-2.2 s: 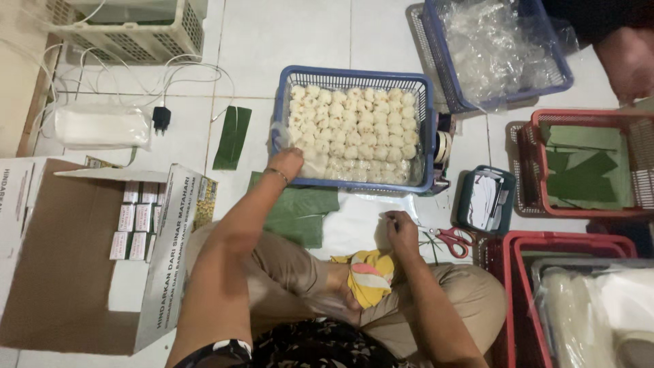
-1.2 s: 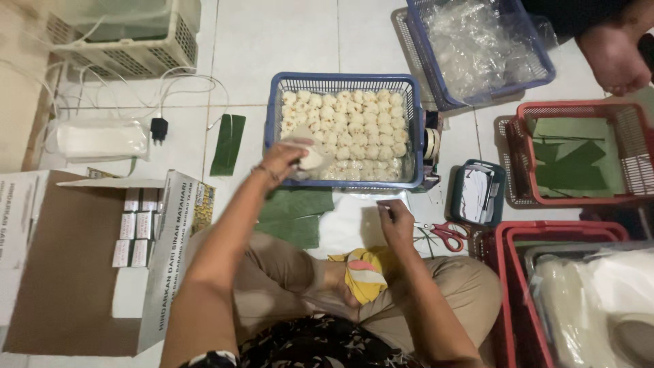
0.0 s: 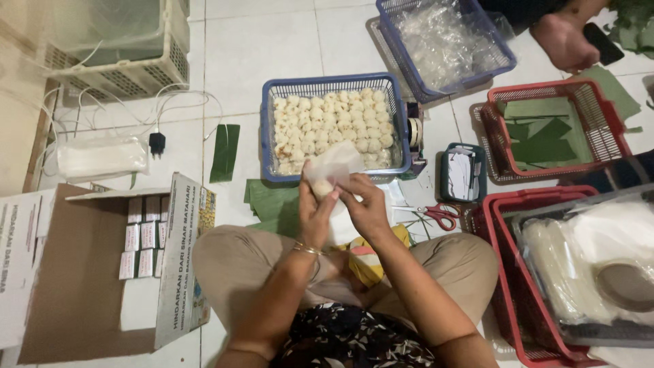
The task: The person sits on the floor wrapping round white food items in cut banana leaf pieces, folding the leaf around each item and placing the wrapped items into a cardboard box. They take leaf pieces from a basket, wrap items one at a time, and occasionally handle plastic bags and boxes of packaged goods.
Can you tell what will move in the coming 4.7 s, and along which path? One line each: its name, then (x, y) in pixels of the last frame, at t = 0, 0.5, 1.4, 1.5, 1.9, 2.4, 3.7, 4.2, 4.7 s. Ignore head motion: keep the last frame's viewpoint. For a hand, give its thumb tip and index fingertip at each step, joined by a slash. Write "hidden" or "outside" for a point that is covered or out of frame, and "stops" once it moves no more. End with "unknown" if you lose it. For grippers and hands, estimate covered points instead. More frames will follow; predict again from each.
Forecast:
translucent white wrapper sheet: (332, 170) (342, 176) (352, 198) (347, 199) (354, 201) (331, 202) hidden hidden hidden
round white food ball: (322, 188) (334, 190) (355, 202) (350, 203) (358, 203) (329, 200) hidden hidden hidden
banana leaf piece: (274, 196) (274, 196) (291, 196) (293, 197) (277, 204) (311, 216) (339, 191) (372, 205) (358, 220)
left hand: (329, 189)/(308, 161) (345, 196)/(339, 173) (272, 209)/(262, 191) (269, 201)/(262, 192) (278, 189)/(281, 190) (299, 189)/(335, 181) (339, 191)/(318, 167) (337, 186)/(336, 182) (353, 184)/(344, 186)
right hand: (336, 190)/(338, 177) (341, 200)/(348, 182) (358, 208)/(356, 195) (356, 209)/(354, 197) (361, 205)/(364, 195) (332, 206)/(336, 194) (347, 197)/(354, 180) (370, 206)/(371, 195) (356, 227)/(353, 218)

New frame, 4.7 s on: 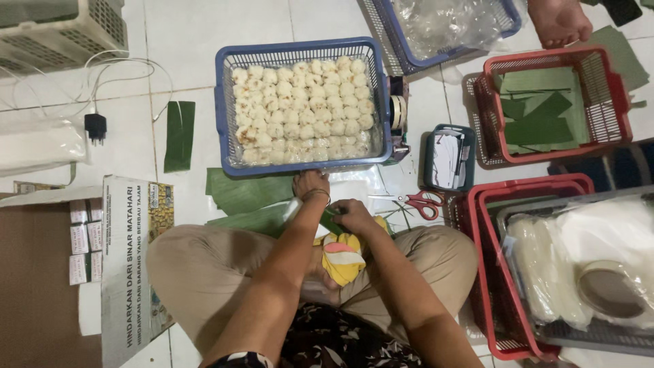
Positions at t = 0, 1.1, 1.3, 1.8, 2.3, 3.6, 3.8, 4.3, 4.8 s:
banana leaf piece: (331, 218) (335, 207) (337, 195) (328, 209) (331, 242) (297, 205) (282, 203) (295, 198) (290, 203)
clear plastic sheet: (353, 182) (291, 175) (274, 191) (240, 194) (262, 197) (298, 203) (283, 201) (295, 197) (290, 202)
left hand: (329, 170)/(320, 171) (282, 172)/(278, 172) (271, 188)/(265, 190) (251, 198)/(246, 196) (270, 189)/(266, 181) (302, 198)/(293, 182) (285, 198)/(279, 185) (297, 191)/(293, 172) (295, 197)/(287, 177)
right hand: (331, 219)/(328, 208) (334, 202)/(333, 188) (337, 193)/(333, 180) (325, 204)/(325, 194) (337, 235)/(330, 220) (358, 179)/(356, 173) (436, 153)/(439, 149) (439, 155)/(444, 152) (461, 147)/(463, 144)

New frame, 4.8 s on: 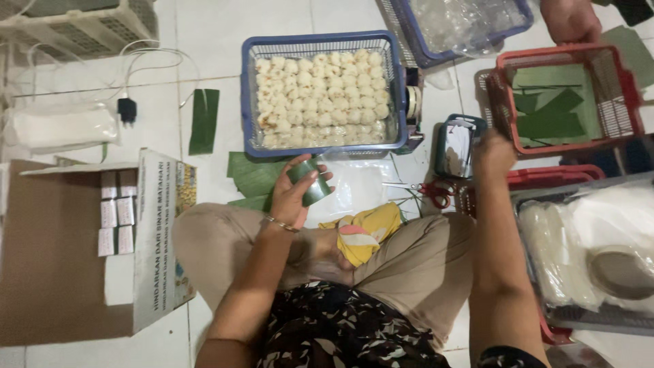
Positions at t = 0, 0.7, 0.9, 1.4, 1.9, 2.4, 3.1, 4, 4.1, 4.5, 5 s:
banana leaf piece: (310, 182) (295, 193) (292, 190) (288, 193) (293, 193) (296, 196) (329, 190) (345, 173) (347, 174) (346, 173) (327, 193)
clear plastic sheet: (310, 181) (295, 193) (292, 190) (288, 193) (293, 193) (296, 196) (329, 190) (345, 173) (347, 174) (346, 173) (327, 193)
white printed paper label: hidden (314, 174) (309, 178) (292, 187) (299, 185) (299, 192) hidden hidden hidden hidden hidden
left hand: (315, 176)/(308, 157) (302, 189)/(285, 158) (301, 183)/(281, 153) (300, 176)/(285, 157) (301, 185)/(289, 152) (309, 183)/(290, 155) (320, 183)/(320, 171) (339, 181)/(334, 172) (343, 185)/(338, 176) (342, 192)/(344, 187) (323, 203)/(319, 192)
right hand: (474, 137)/(476, 133) (325, 179)/(325, 167) (320, 184)/(322, 172) (309, 203)/(307, 176) (313, 199)/(311, 179) (315, 194)/(313, 177) (337, 191)/(343, 168) (414, 136)/(415, 134) (415, 139)/(417, 135) (391, 156)/(391, 146) (337, 198)/(329, 179)

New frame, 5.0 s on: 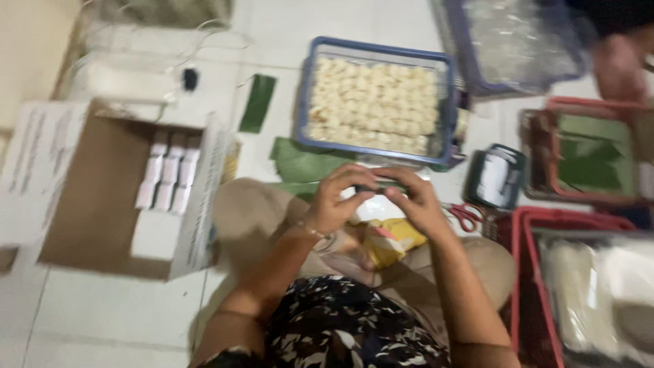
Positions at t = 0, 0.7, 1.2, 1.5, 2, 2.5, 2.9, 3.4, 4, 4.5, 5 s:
banana leaf piece: (376, 186) (164, 166) (211, 227) hidden hidden hidden hidden hidden hidden hidden hidden
clear plastic sheet: (376, 186) (164, 166) (211, 227) hidden hidden hidden hidden hidden hidden hidden hidden
white printed paper label: hidden (164, 162) (213, 224) hidden hidden hidden hidden hidden hidden hidden hidden
translucent white wrapper sheet: hidden hidden hidden hidden (375, 195) (375, 195) (374, 193) (363, 196) (346, 199) (325, 28) (335, 109)
left hand: (371, 194)/(371, 183) (181, 172)/(155, 169) (217, 229)/(205, 231) (224, 230)/(215, 232) (209, 141)/(202, 140) (371, 192)/(364, 193) (383, 192)/(379, 190) (351, 189)/(338, 181) (324, 182)/(319, 178) (331, 58)/(340, 46) (340, 134)/(339, 117)
right hand: (384, 193)/(380, 173) (345, 162)/(349, 129) (338, 184)/(339, 162) (348, 197)/(349, 177) (434, 182)/(437, 179) (387, 197)/(389, 188) (388, 184)/(391, 176) (401, 166)/(387, 163) (389, 189)/(383, 195) (383, 184)/(379, 185) (371, 187)/(368, 188)

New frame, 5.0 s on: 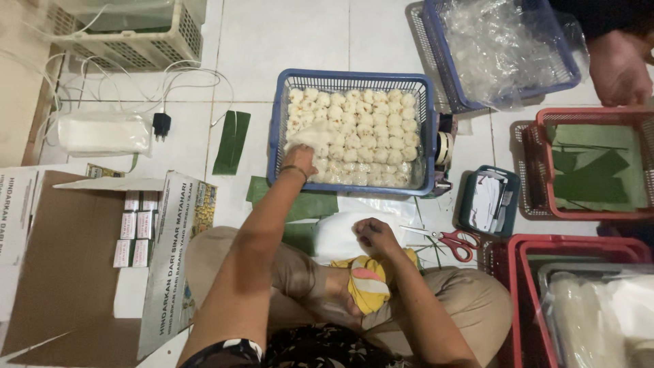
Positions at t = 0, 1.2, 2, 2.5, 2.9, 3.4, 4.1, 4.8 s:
translucent white wrapper sheet: (312, 140) (335, 215) (338, 207) (346, 205) (331, 205) (366, 206) (380, 215) (317, 234)
round white food ball: hidden (369, 216) (332, 223) (335, 223) (330, 212) (367, 213) (381, 223) (312, 239)
banana leaf piece: (310, 204) (310, 204) (310, 204) (310, 204) (310, 204) (293, 204) (287, 212) (293, 251)
left hand: (318, 167)/(315, 150) (333, 215)/(337, 198) (337, 225)/(315, 186) (341, 231)/(340, 191) (340, 210)/(336, 194) (273, 209)/(262, 189) (264, 198)/(260, 198) (287, 202)/(309, 215)
right hand: (355, 221)/(352, 222) (368, 226)/(374, 202) (349, 226)/(354, 216) (337, 238)/(348, 216) (345, 228)/(350, 209) (368, 218)/(366, 204) (385, 231)/(386, 218) (323, 245)/(322, 225)

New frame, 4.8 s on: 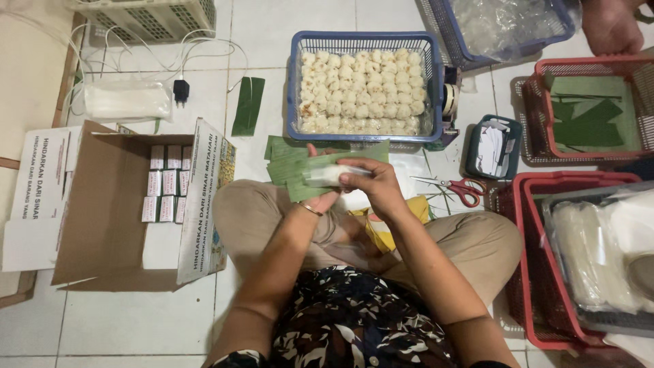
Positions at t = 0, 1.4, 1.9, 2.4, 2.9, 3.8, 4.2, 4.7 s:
banana leaf piece: (322, 174) (369, 147) (373, 141) (395, 169) (380, 187) (380, 185) (376, 156) (366, 153)
clear plastic sheet: hidden hidden hidden hidden (394, 165) (368, 159) (350, 169) (364, 155)
left hand: (309, 146)/(330, 156) (355, 166)/(360, 133) (370, 148)/(354, 120) (353, 153)/(354, 151) (382, 159)/(366, 148) (357, 153)/(347, 154) (340, 146)/(348, 152) (368, 162)/(362, 139)
right hand: (346, 178)/(343, 163) (362, 173)/(369, 149) (376, 155)/(390, 138) (390, 173)/(398, 163) (370, 197)/(376, 189) (374, 194)/(379, 185) (383, 165)/(390, 158) (377, 162)/(380, 155)

